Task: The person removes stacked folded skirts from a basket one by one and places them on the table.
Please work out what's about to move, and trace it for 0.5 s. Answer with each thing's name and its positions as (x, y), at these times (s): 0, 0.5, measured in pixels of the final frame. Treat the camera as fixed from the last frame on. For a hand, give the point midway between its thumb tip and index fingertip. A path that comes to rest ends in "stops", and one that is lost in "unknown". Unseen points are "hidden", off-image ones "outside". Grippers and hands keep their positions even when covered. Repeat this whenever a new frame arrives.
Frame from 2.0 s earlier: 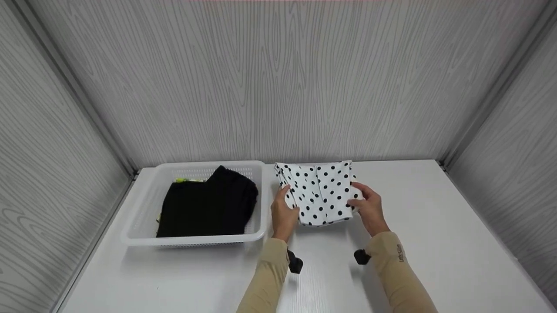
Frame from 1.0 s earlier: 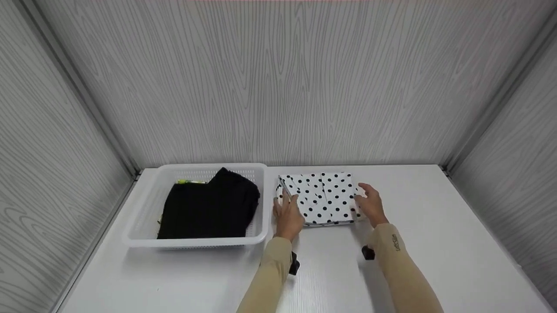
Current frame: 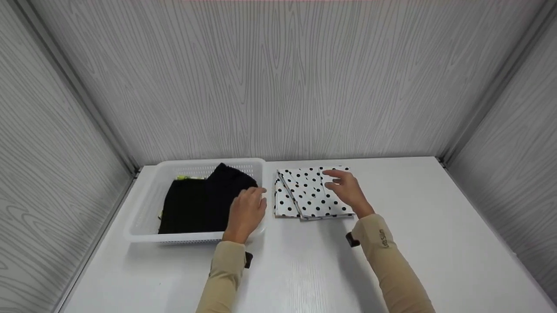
left hand: (262, 190) (237, 194)
right hand: (321, 174) (308, 173)

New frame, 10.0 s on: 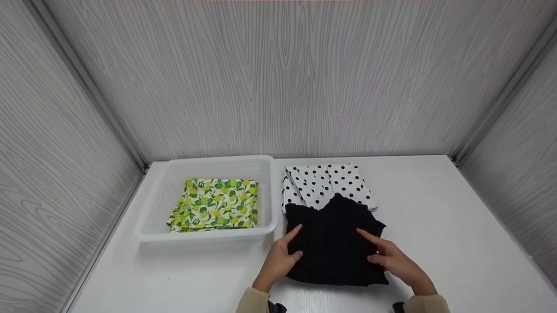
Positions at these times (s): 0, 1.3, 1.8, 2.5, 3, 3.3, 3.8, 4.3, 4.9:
left hand: (297, 233) (297, 234) (295, 234) (239, 212) (209, 212) (198, 212) (185, 212) (181, 209) (178, 204)
right hand: (357, 239) (356, 242) (367, 236) (362, 210) (349, 199) (337, 193) (322, 187) (299, 182) (263, 188)

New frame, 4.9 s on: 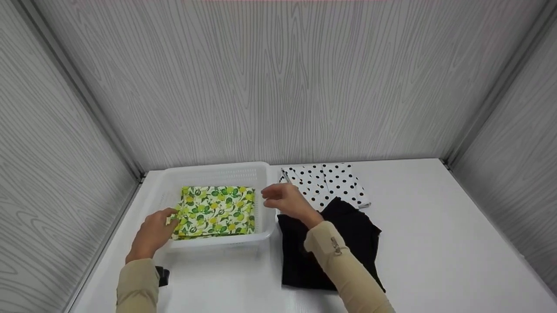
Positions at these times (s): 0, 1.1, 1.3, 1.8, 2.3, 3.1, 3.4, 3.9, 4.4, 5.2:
green and yellow lemon-print skirt: (215, 211) (215, 211) (215, 211) (214, 212) (214, 213) (218, 214) (219, 212) (218, 203) (226, 191) (245, 184)
left hand: (175, 213) (181, 212) (181, 212) (181, 210) (184, 212) (190, 217) (188, 210) (183, 197) (192, 187) (209, 182)
right hand: (260, 194) (236, 205) (235, 207) (233, 209) (232, 211) (230, 212) (233, 205) (236, 193) (250, 181) (271, 174)

